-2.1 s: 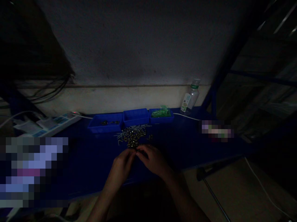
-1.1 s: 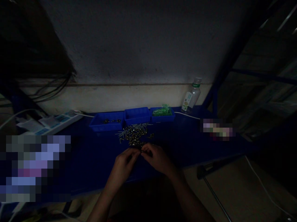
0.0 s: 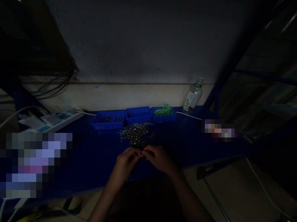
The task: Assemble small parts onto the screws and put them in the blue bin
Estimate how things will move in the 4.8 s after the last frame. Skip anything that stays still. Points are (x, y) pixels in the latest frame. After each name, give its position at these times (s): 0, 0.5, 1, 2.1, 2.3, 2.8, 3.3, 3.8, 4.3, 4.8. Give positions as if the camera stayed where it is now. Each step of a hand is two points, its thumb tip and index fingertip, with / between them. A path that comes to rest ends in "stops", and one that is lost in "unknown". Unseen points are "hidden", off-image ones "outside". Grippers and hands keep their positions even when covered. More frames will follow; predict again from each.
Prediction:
left hand: (142, 155)/(142, 155) (141, 154)/(142, 152) (140, 154)/(142, 153) (143, 156)/(144, 156) (142, 155)/(143, 155) (142, 156)/(144, 153) (143, 155)/(143, 156) (117, 116)/(110, 115) (142, 158)/(144, 155) (141, 157)/(145, 150)
right hand: (144, 152)/(143, 157) (146, 150)/(143, 152) (143, 155)/(141, 156) (145, 153)/(143, 154) (145, 152)/(143, 152) (145, 155)/(143, 157) (145, 152)/(142, 152) (145, 148)/(143, 142) (146, 148)/(143, 148) (145, 154)/(141, 154)

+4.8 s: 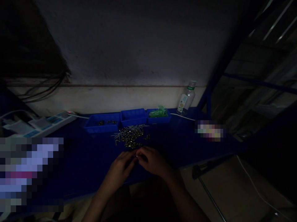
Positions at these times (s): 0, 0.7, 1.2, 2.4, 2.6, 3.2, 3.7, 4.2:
left hand: (137, 160)/(140, 153) (135, 159)/(137, 159) (133, 160)/(135, 161) (133, 161)/(135, 162) (133, 160)/(135, 160) (133, 160)/(134, 161) (133, 160)/(135, 160) (135, 160)/(137, 161)

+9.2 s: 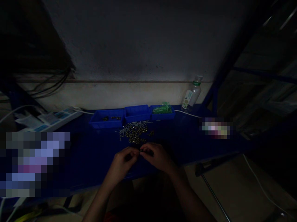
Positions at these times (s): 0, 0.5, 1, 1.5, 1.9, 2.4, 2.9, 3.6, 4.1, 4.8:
left hand: (138, 155)/(140, 156) (139, 156)/(141, 157) (138, 156)/(139, 157) (109, 116)/(105, 114) (131, 145)/(133, 142) (137, 151)/(138, 150) (137, 154)/(139, 152) (139, 155)/(140, 153) (138, 155)/(140, 152) (139, 156)/(140, 156)
right hand: (141, 154)/(140, 150) (140, 156)/(139, 154) (141, 156)/(139, 155) (141, 152)/(140, 150) (142, 150)/(140, 150) (141, 151)/(139, 148) (141, 152)/(139, 153) (141, 154)/(139, 156) (140, 154)/(139, 155) (143, 153)/(142, 155)

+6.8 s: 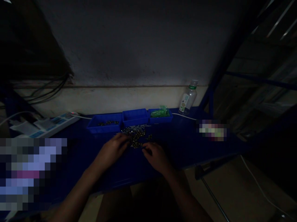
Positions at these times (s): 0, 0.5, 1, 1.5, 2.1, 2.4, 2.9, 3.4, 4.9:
left hand: (128, 142)/(132, 136) (133, 153)/(136, 150) (136, 157)/(137, 155) (136, 158)/(138, 156) (137, 160)/(137, 158) (135, 160)/(139, 157) (135, 159)/(138, 159) (135, 159)/(138, 158) (135, 160)/(137, 161)
right hand: (144, 150)/(142, 147) (142, 153)/(140, 150) (140, 155)/(138, 157) (140, 156)/(138, 158) (138, 159)/(139, 161) (138, 159)/(139, 160) (139, 157)/(138, 157) (139, 157)/(138, 156) (140, 157)/(139, 155)

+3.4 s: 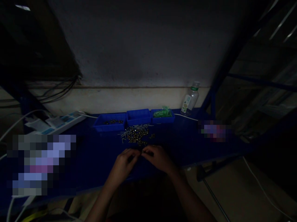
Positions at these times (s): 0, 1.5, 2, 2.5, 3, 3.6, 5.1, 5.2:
left hand: (139, 156)/(141, 156) (138, 157)/(140, 158) (139, 156)/(142, 156) (139, 157)/(141, 157) (139, 157)/(140, 158) (119, 126)/(120, 122) (141, 156)/(143, 154) (141, 155)/(143, 154)
right hand: (142, 155)/(141, 153) (143, 154)/(142, 153) (143, 155)/(141, 149) (142, 155)/(141, 154) (142, 158)/(141, 156) (145, 149)/(144, 147) (145, 153)/(143, 154) (145, 153)/(143, 154)

